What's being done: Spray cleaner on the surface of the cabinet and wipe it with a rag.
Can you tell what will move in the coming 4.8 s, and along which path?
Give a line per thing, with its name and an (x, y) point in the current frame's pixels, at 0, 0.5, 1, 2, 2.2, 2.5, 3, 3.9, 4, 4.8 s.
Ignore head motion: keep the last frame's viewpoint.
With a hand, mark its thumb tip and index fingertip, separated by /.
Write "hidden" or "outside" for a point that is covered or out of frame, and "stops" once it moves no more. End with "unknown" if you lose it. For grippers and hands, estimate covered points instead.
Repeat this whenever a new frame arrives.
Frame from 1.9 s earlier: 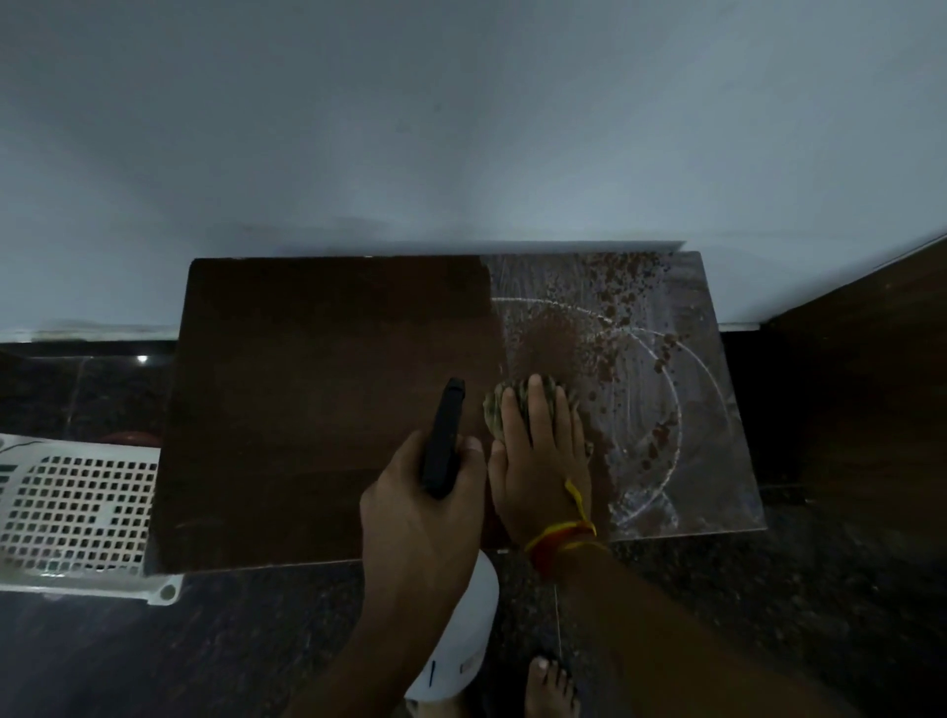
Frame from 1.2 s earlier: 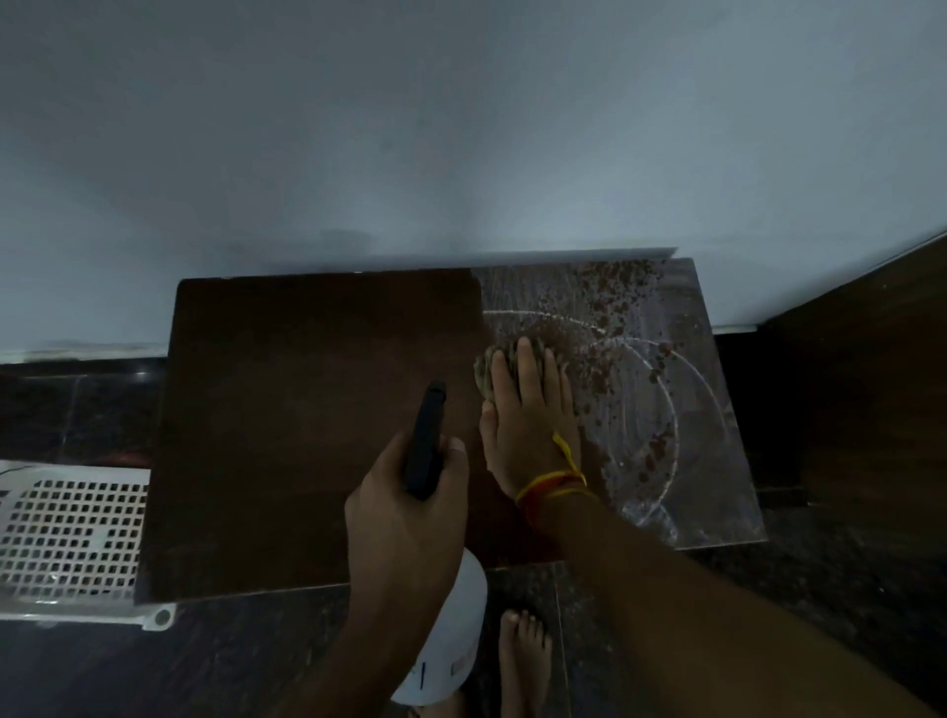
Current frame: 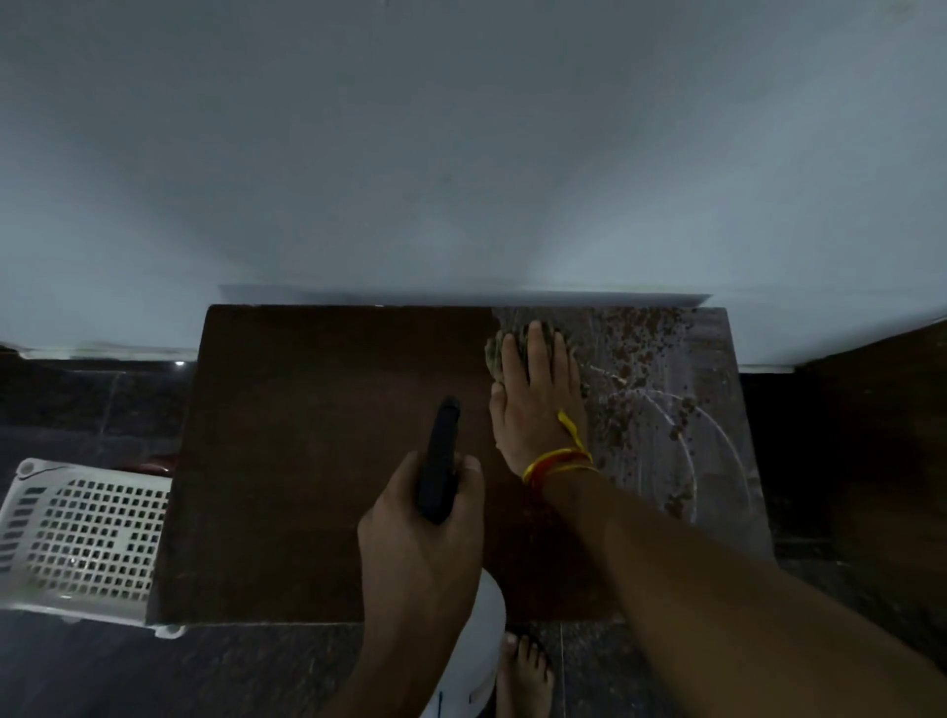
white spray bottle with black trigger: (479, 629) (478, 594) (473, 576) (509, 576) (492, 583) (500, 590) (500, 626) (518, 594) (526, 591) (530, 613)
olive green patterned rag: (525, 349) (519, 355) (518, 348) (516, 321) (537, 320) (528, 320) (548, 308) (574, 310) (578, 323) (584, 375)
left hand: (475, 454)/(476, 479) (469, 433)/(469, 453) (456, 423)/(457, 440) (479, 422)/(466, 434) (465, 433)/(453, 446) (466, 443)/(464, 458) (473, 466)/(475, 486) (487, 454)/(484, 468) (492, 451)/(478, 458) (509, 441)/(514, 463)
right hand: (500, 385)/(515, 338) (496, 395)/(507, 347) (496, 387)/(506, 341) (500, 357)/(507, 312) (511, 351)/(523, 308) (509, 356)/(515, 312) (528, 340)/(536, 297) (549, 342)/(559, 300) (555, 356)/(567, 313) (555, 414)/(570, 367)

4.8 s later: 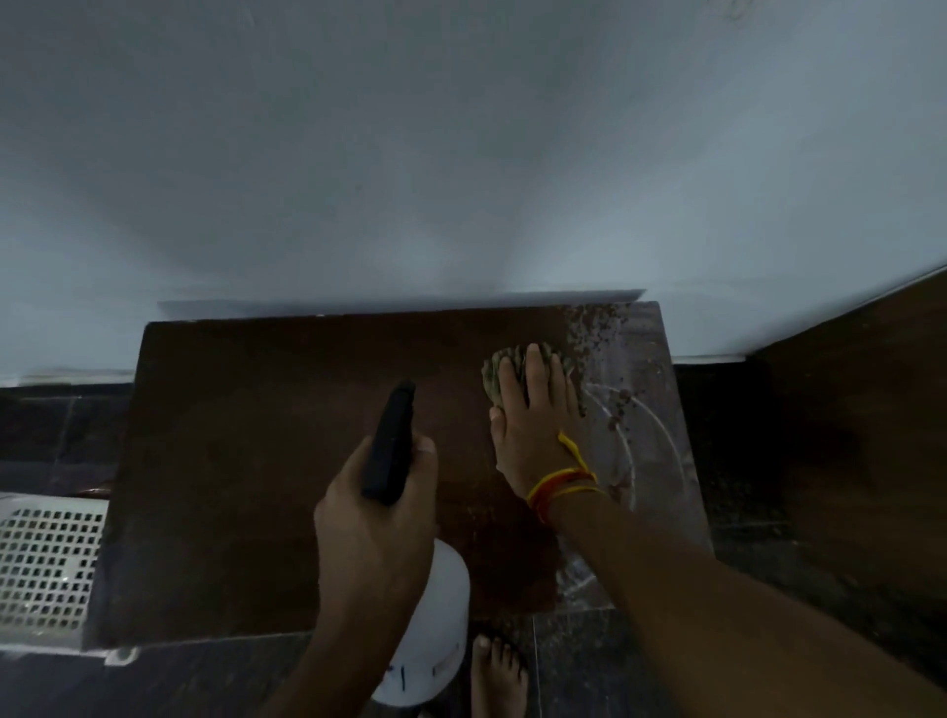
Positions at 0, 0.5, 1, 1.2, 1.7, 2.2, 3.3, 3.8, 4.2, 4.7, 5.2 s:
white spray bottle with black trigger: (442, 603) (401, 678) outside outside outside outside outside outside (650, 676) (628, 644) (635, 607)
olive green patterned rag: (525, 372) (520, 474) (516, 503) (517, 517) (572, 537) (585, 508) (595, 507) (602, 470) (598, 457) (599, 446) (599, 422)
left hand: (425, 437)/(428, 458) (382, 484)/(386, 501) (376, 529)/(374, 536) (382, 551)/(393, 551) (403, 589)/(416, 626) (459, 586)/(473, 623) (577, 548)/(597, 582) (589, 508)/(620, 532) (596, 470)/(638, 486) (581, 458)/(604, 472) (593, 433)/(610, 444)
right hand: (499, 412)/(512, 364) (494, 516)/(506, 462) (487, 545)/(503, 488) (489, 561)/(502, 505) (549, 577)/(560, 521) (558, 547)/(571, 494) (569, 554)/(579, 496) (578, 519)/(587, 462) (574, 503)/(583, 450) (577, 487)/(581, 437) (582, 463)/(584, 417)

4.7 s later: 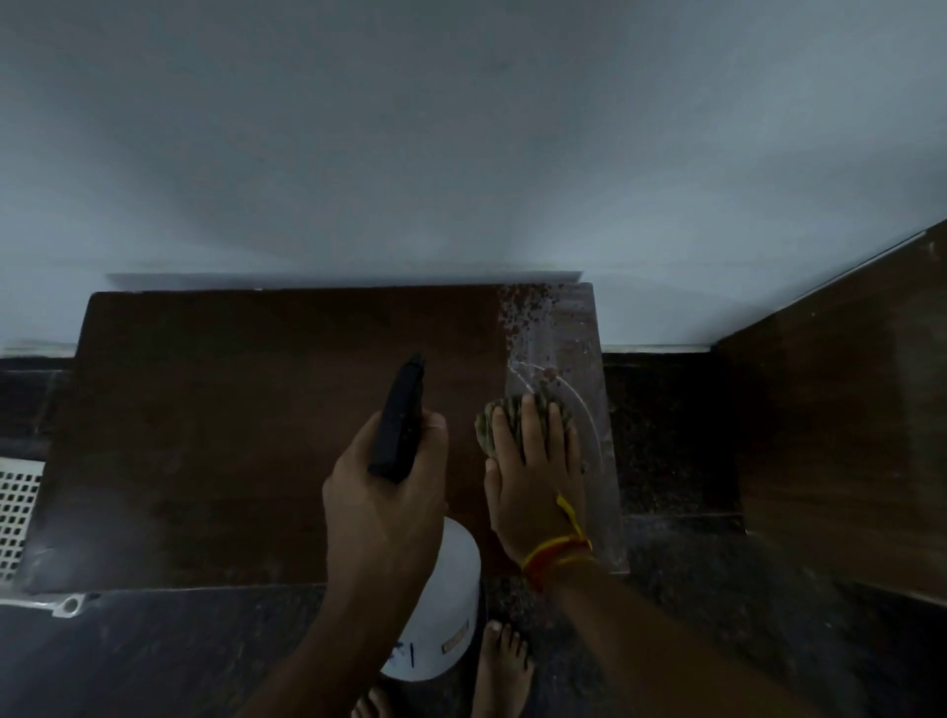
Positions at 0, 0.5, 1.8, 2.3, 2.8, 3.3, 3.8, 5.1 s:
white spray bottle with black trigger: (451, 588) (464, 555) (457, 507) (462, 495) (473, 481) (478, 510) (491, 540) outside
olive green patterned rag: (519, 422) (521, 399) (520, 346) (517, 339) (517, 305) (566, 293) (577, 343) (599, 506)
left hand: (438, 417)/(451, 429) (455, 394)/(462, 404) (440, 361)/(455, 368) (447, 356)/(458, 355) (452, 353)/(468, 352) (457, 369)/(462, 397) (475, 388)/(491, 393) (438, 589)/(449, 623)
right hand: (494, 461)/(504, 414) (500, 438)/(508, 394) (497, 385)/(508, 341) (497, 376)/(508, 331) (496, 335)/(504, 295) (541, 324)/(556, 289) (558, 380)/(574, 342) (568, 546)/(592, 497)

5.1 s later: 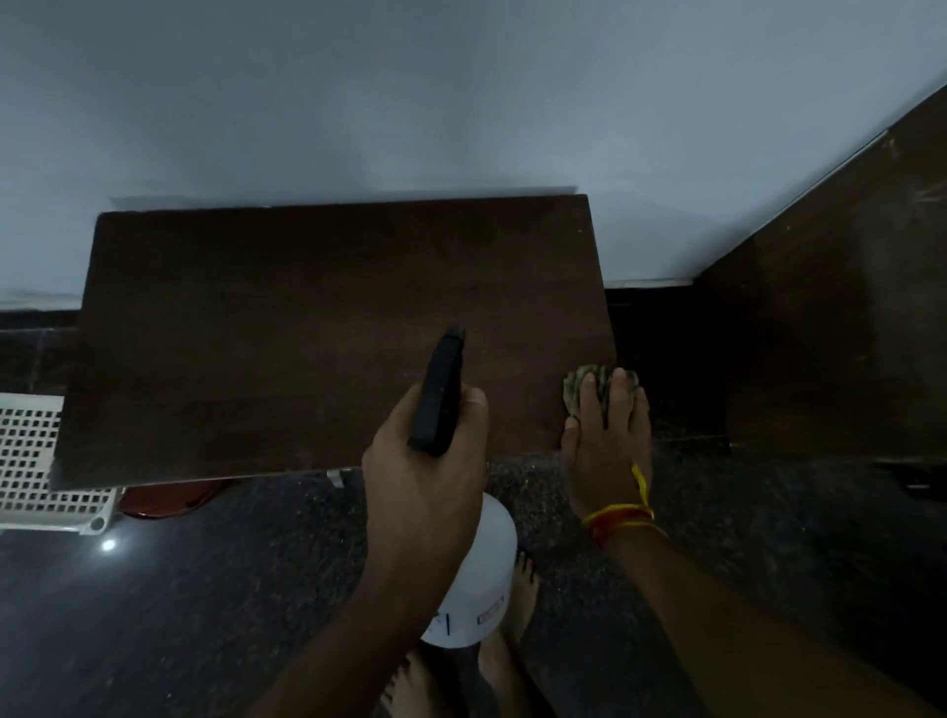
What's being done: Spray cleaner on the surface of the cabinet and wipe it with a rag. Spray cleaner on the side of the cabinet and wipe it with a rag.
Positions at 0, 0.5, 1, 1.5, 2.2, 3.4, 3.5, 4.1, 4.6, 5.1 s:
white spray bottle with black trigger: (485, 561) (434, 672) outside (400, 691) (306, 679) (226, 688) (223, 690) (220, 686) (244, 684) (274, 692)
olive green patterned rag: (601, 389) (587, 398) (565, 402) (530, 377) (411, 412) (312, 513) (304, 518) (297, 533) (315, 532) (345, 528)
left hand: (478, 391)/(490, 413) (433, 483)/(444, 517) (452, 544)/(463, 577) (392, 583)/(395, 594) (289, 606)/(295, 618) (180, 620)/(191, 638) (176, 622)/(189, 640) (170, 622)/(185, 632) (214, 613)/(222, 623) (268, 619)/(268, 637)
right hand: (574, 427)/(594, 383) (560, 432)/(577, 388) (547, 436)/(551, 390) (497, 395)/(514, 353) (404, 420)/(414, 398) (319, 532)/(323, 501) (312, 536)/(314, 505) (304, 550)/(302, 520) (318, 548)/(320, 517) (347, 545)/(353, 513)

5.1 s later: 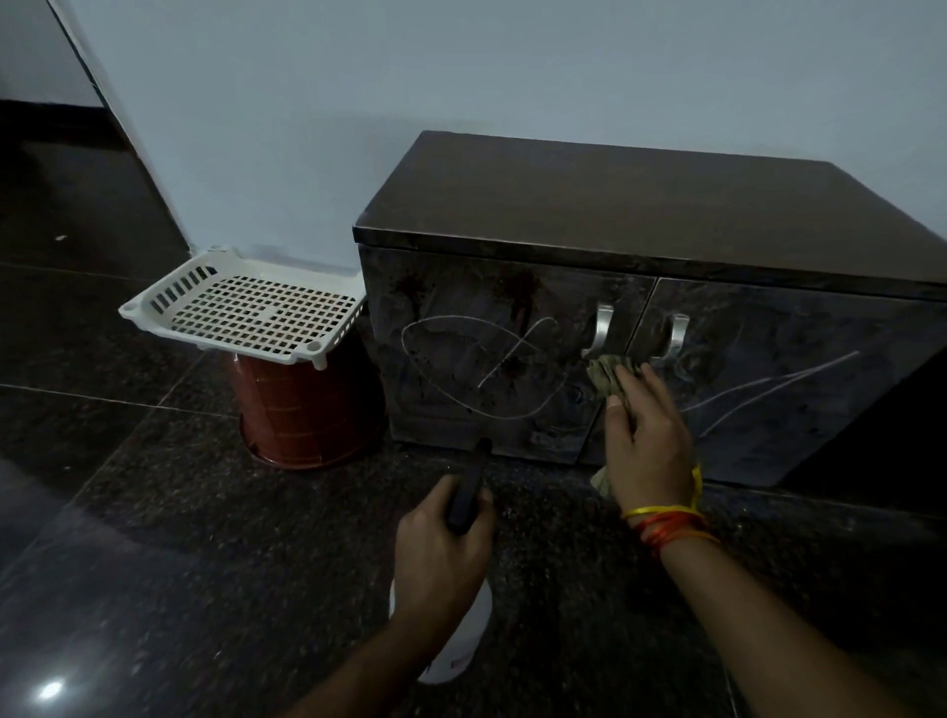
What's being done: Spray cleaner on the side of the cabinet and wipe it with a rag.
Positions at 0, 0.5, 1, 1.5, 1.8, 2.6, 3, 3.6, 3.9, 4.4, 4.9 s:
white spray bottle with black trigger: (468, 622) (450, 655) (419, 662) (460, 668) (475, 633) (458, 527) (463, 536) (429, 515) (412, 491) (421, 452) (398, 458)
olive green patterned rag: (611, 379) (616, 390) (596, 388) (601, 389) (597, 368) (529, 266) (528, 266) (492, 266) (473, 279) (478, 299) (442, 329)
left hand: (485, 493)/(478, 523) (472, 516)/(472, 541) (414, 509)/(413, 528) (484, 520)/(480, 550) (496, 492)/(494, 514) (474, 413)/(468, 411) (472, 419)/(463, 401) (438, 416)/(439, 393) (410, 393)/(415, 383) (415, 351)/(419, 356) (385, 360)/(391, 369)
right hand: (615, 396)/(622, 364) (622, 406)/(631, 374) (601, 407)/(607, 376) (609, 407)/(617, 373) (600, 393)/(611, 353) (525, 300)/(488, 259) (515, 300)/(484, 257) (495, 300)/(448, 261) (477, 313)/(433, 278) (475, 334)/(440, 294) (440, 359)/(407, 327)

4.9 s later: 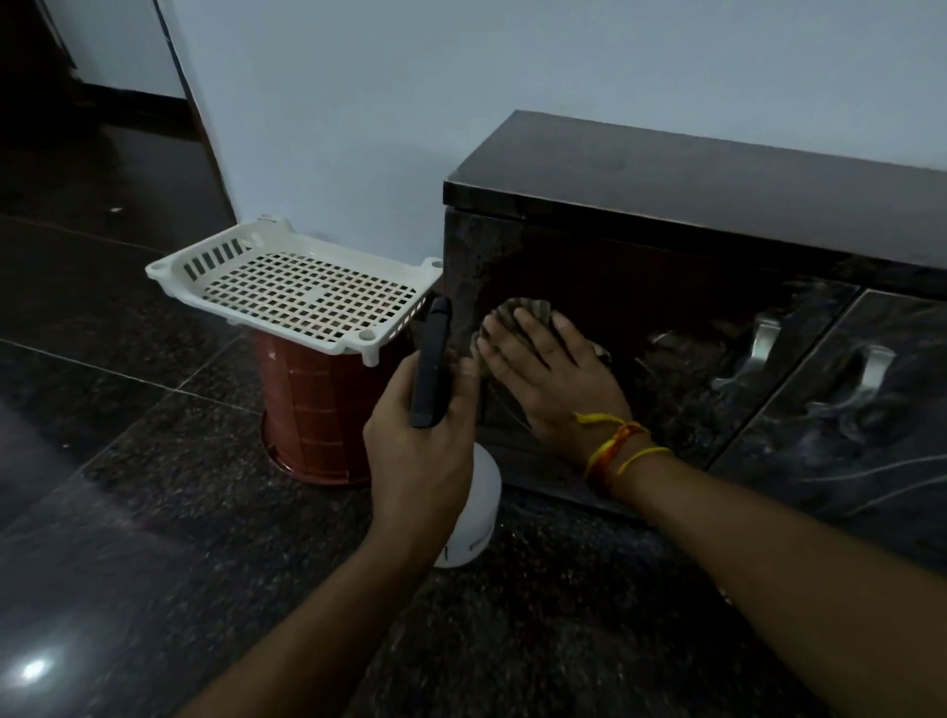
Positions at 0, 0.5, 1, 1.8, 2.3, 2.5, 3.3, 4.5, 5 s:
white spray bottle with black trigger: (478, 500) (449, 508) (449, 512) (436, 525) (427, 531) (425, 537) (432, 542) (452, 560) (478, 563)
olive green patterned rag: (530, 333) (530, 274) (489, 246) (483, 299) (481, 344) (470, 393) (476, 396) (505, 455) (556, 470)
left hand: (472, 359)/(483, 371) (440, 359)/(449, 359) (439, 371)/(451, 380) (438, 380)/(447, 386) (430, 398)/(439, 401) (425, 403)/(432, 404) (436, 413)/(441, 424) (452, 426)/(458, 442) (479, 432)/(485, 441)
right hand: (520, 371)/(486, 325) (529, 309)/(491, 256) (482, 283)/(443, 227) (474, 334)/(442, 284) (476, 377)/(444, 330) (470, 433)/(434, 394) (474, 434)/(439, 393) (510, 486)/(472, 462) (562, 512)/(522, 486)

